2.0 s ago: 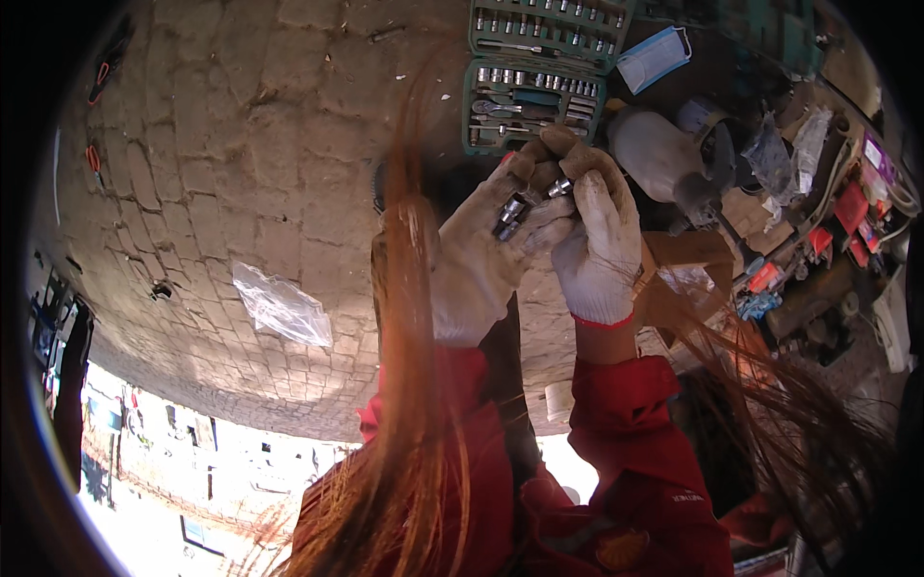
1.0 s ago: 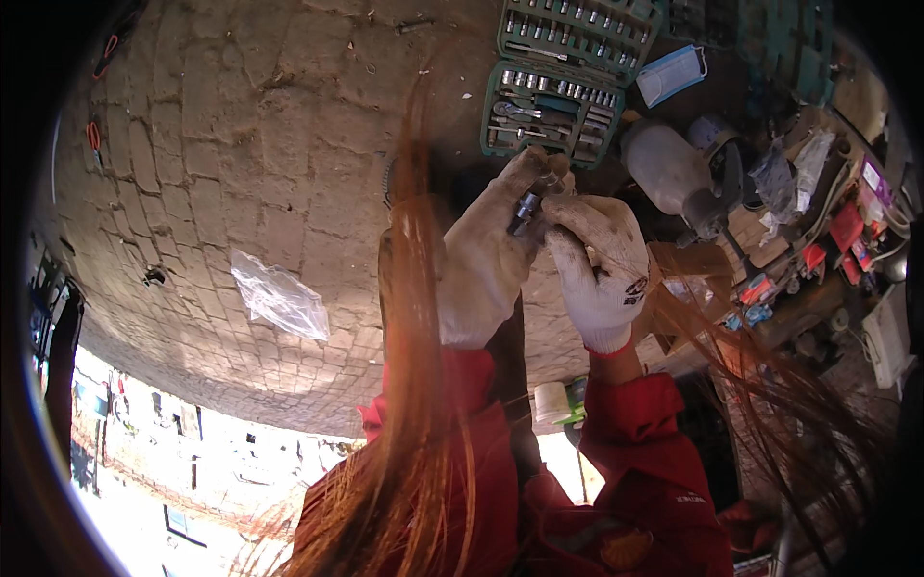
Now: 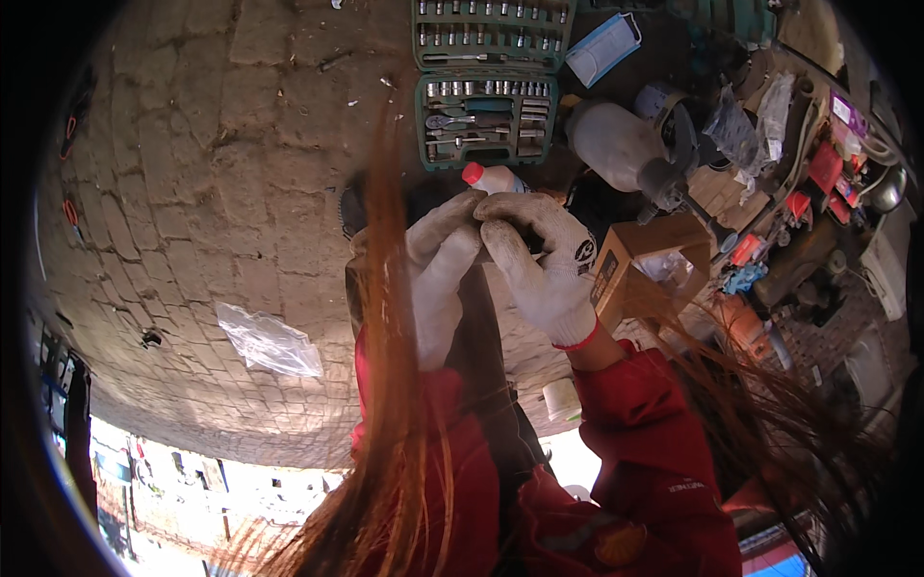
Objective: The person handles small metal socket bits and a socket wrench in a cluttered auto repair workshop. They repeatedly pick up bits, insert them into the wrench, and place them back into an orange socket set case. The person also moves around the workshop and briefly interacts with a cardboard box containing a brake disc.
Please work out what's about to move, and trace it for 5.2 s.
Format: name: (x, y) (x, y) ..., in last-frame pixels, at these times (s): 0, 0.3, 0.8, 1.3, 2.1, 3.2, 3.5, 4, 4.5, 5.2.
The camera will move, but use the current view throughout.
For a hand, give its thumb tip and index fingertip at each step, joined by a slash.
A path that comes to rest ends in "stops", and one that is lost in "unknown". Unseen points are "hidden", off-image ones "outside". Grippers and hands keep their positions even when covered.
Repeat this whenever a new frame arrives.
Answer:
handful of chrome sockets: (476, 229) (487, 221) (487, 219) (485, 219) (458, 230) (441, 217) (399, 220) (361, 237) (355, 247) hidden
small metal socket: (385, 81) (385, 81) (385, 81) (385, 81) (385, 81) (385, 81) (385, 81) (387, 95) (388, 110) hidden
left hand: (469, 234)/(478, 193) (470, 223)/(476, 197) (460, 219)/(486, 201) (458, 214)/(491, 205) (363, 208)/(458, 164) (406, 209)/(438, 165) (360, 210)/(385, 176) (329, 222)/(354, 199) (322, 235)/(339, 205) (508, 464)/(499, 458)
right hand: (486, 235)/(483, 210) (503, 204)/(498, 193) (528, 181)/(504, 191) (505, 189)/(494, 188) (536, 167)/(530, 176) (465, 227)/(463, 188) (447, 153)/(450, 123) (400, 90)/(401, 81) (384, 115)/(391, 103) (497, 462)/(495, 467)

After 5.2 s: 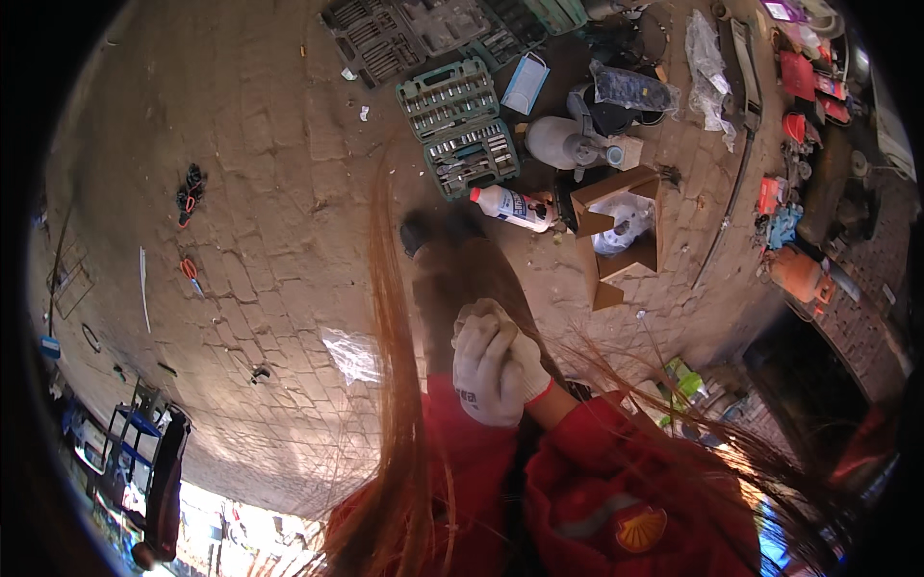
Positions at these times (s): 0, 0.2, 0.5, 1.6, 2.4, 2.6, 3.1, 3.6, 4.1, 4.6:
handful of chrome sockets: hidden hidden hidden (797, 357) (871, 184) (842, 59) outside outside outside outside
left hand: (490, 319)/(485, 316) (528, 376)/(531, 368) (580, 461)/(587, 424) (778, 387)/(791, 379) (841, 290)/(850, 278) (835, 272)/(834, 257) (838, 253)/(844, 249) (842, 241)/(846, 250) (826, 256)/(825, 256) (831, 262)/(832, 263)
right hand: (484, 319)/(479, 316) (502, 373)/(491, 371) (526, 411)/(514, 408) (806, 352)/(810, 333) (867, 159)/(861, 142) (826, 36)/(814, 21) outside outside outside outside

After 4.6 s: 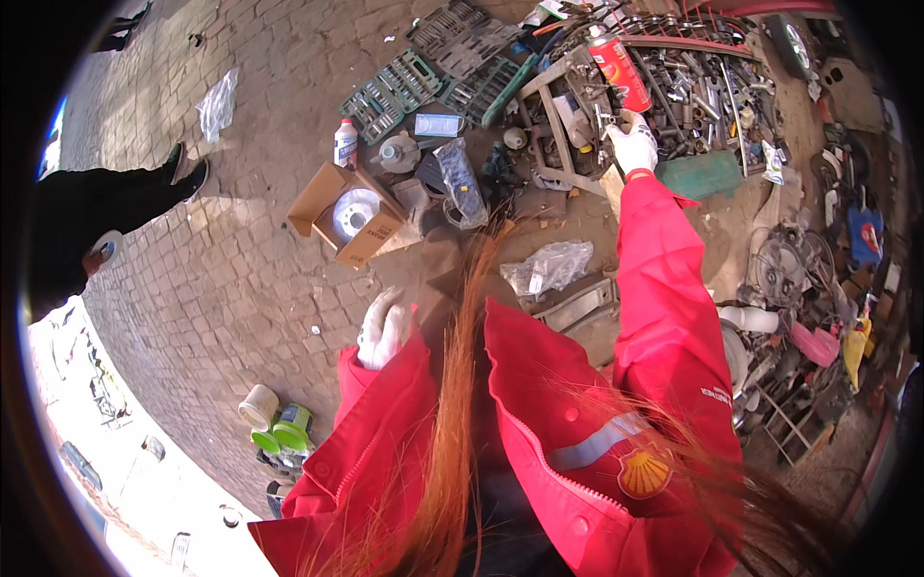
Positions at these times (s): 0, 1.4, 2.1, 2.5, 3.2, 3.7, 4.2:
tan piece of sandpaper: (612, 189) (612, 189) (612, 189) (612, 189) (609, 200) (597, 218) (624, 202)
left hand: (405, 316)/(398, 302) (396, 315)/(395, 297) (526, 316)/(526, 305) (500, 397)/(499, 386) (503, 431)/(501, 417) (482, 359)/(477, 343) (397, 342)/(393, 316)
right hand: (609, 125)/(622, 114) (616, 135)/(623, 118) (650, 157)/(657, 147) (631, 227)/(642, 221) (622, 224)/(630, 218) (616, 240)/(624, 234) (643, 216)/(655, 208)

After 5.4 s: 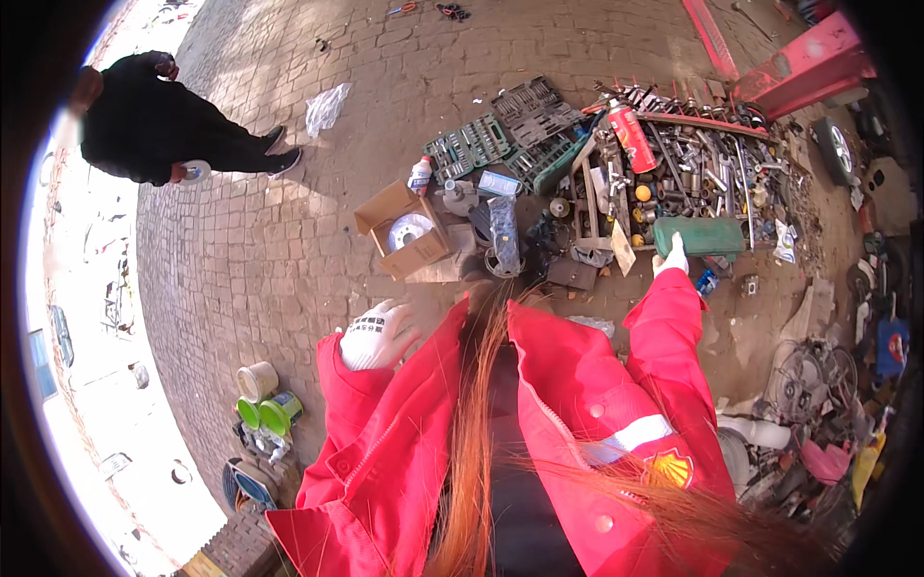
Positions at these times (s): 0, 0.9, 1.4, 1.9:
long green plastic tool case: (699, 237) (691, 227) (339, 344) (269, 383)
left hand: (413, 335)/(407, 313) (432, 344)/(427, 323) (360, 345)/(390, 315) (297, 390)/(314, 362)
right hand: (679, 231)/(674, 242) (688, 271)/(688, 260) (401, 367)/(405, 335) (326, 409)/(327, 370)

